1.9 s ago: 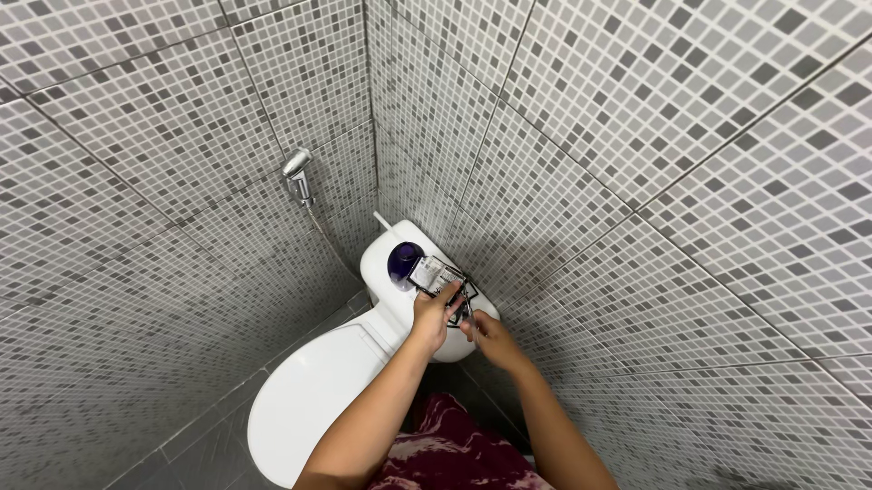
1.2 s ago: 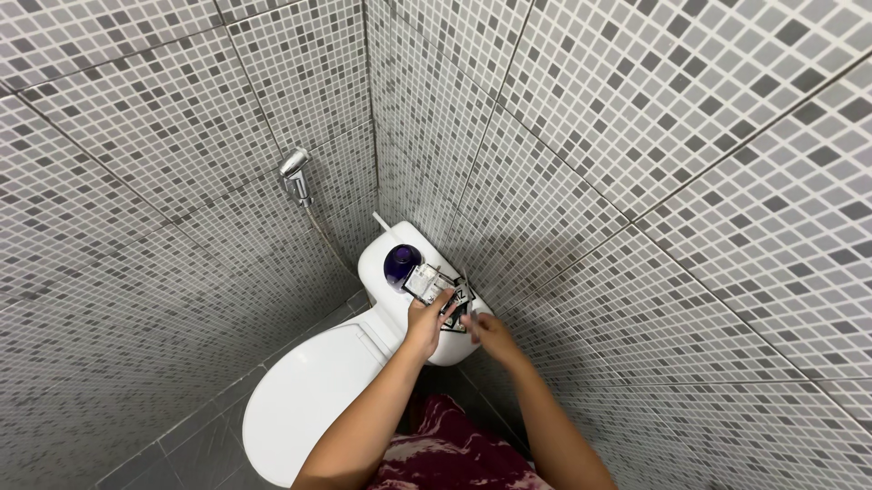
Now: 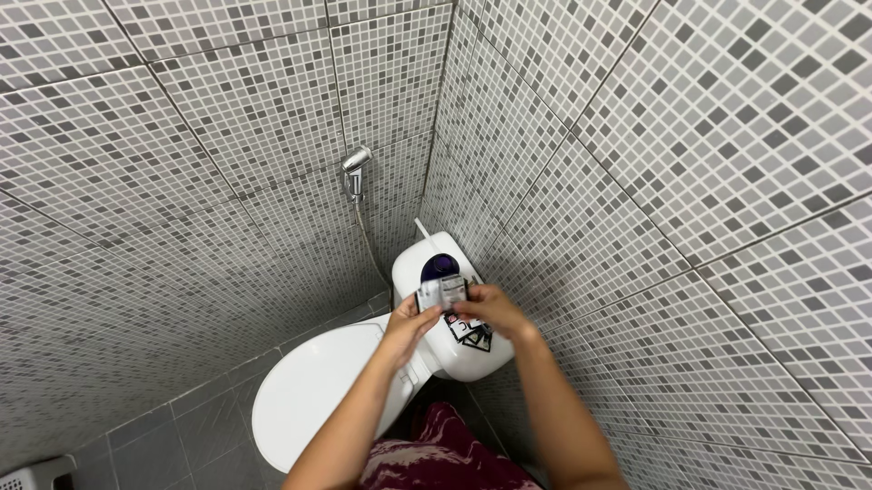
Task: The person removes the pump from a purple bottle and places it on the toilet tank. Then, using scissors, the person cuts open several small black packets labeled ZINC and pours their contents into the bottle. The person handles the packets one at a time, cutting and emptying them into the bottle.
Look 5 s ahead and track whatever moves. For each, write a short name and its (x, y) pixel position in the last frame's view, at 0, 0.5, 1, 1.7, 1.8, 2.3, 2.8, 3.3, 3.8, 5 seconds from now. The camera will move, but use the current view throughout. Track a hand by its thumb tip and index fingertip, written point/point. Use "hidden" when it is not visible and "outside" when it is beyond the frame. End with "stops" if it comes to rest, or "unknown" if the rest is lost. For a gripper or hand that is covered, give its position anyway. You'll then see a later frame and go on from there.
left hand: (438, 306)/(435, 293) (450, 302)/(441, 284) (451, 293)/(443, 286) (449, 288)/(444, 290) (449, 288)/(443, 289) (450, 286)/(442, 287) stops
right hand: (456, 305)/(453, 304) (465, 302)/(462, 300) (460, 297)/(461, 293) (459, 287)/(463, 291) (458, 285)/(463, 290) (457, 286)/(462, 289) (455, 280)/(462, 287) (453, 279)/(460, 285) stops

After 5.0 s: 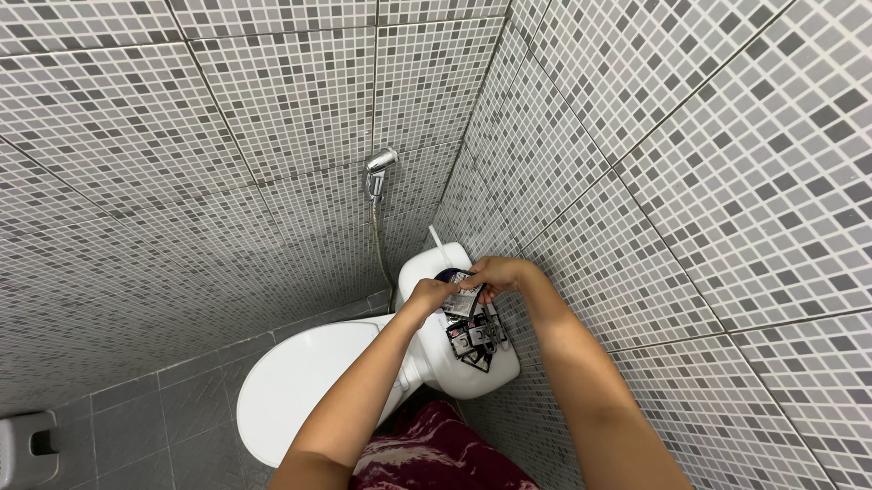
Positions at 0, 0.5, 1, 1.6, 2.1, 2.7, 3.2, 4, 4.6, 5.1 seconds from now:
right hand: (462, 285)/(466, 292) (462, 285)/(468, 290) (462, 279)/(467, 289) (462, 279)/(465, 285) (461, 274)/(461, 281) (475, 298)/(475, 299) (470, 295)/(473, 301) (466, 286)/(467, 289) (465, 276)/(465, 278) (464, 273)/(465, 272)

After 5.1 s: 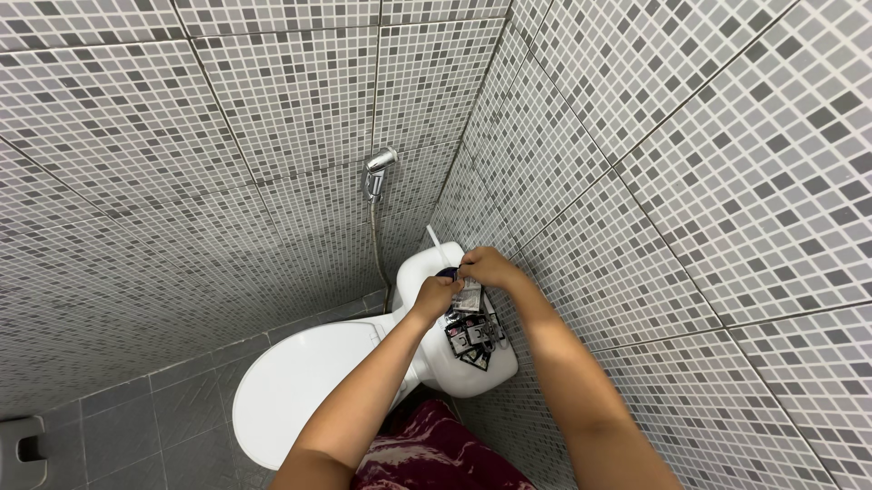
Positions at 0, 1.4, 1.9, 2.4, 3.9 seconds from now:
black and white ZINC packet: (467, 295) (353, 368) stops
black and white ZINC packet: (471, 335) (471, 335) (480, 323) (494, 324) (452, 342)
small metal scissors: (499, 329) (499, 329) (514, 321) (549, 375) (528, 344)
left hand: (462, 283)/(460, 297) (344, 366)/(312, 355) (465, 338)/(466, 321) (478, 339)/(482, 310) (459, 345)/(455, 329)
right hand: (462, 274)/(463, 273) (489, 325)/(491, 319) (490, 334)/(500, 327) (512, 389)/(516, 379) (483, 336)/(490, 338)

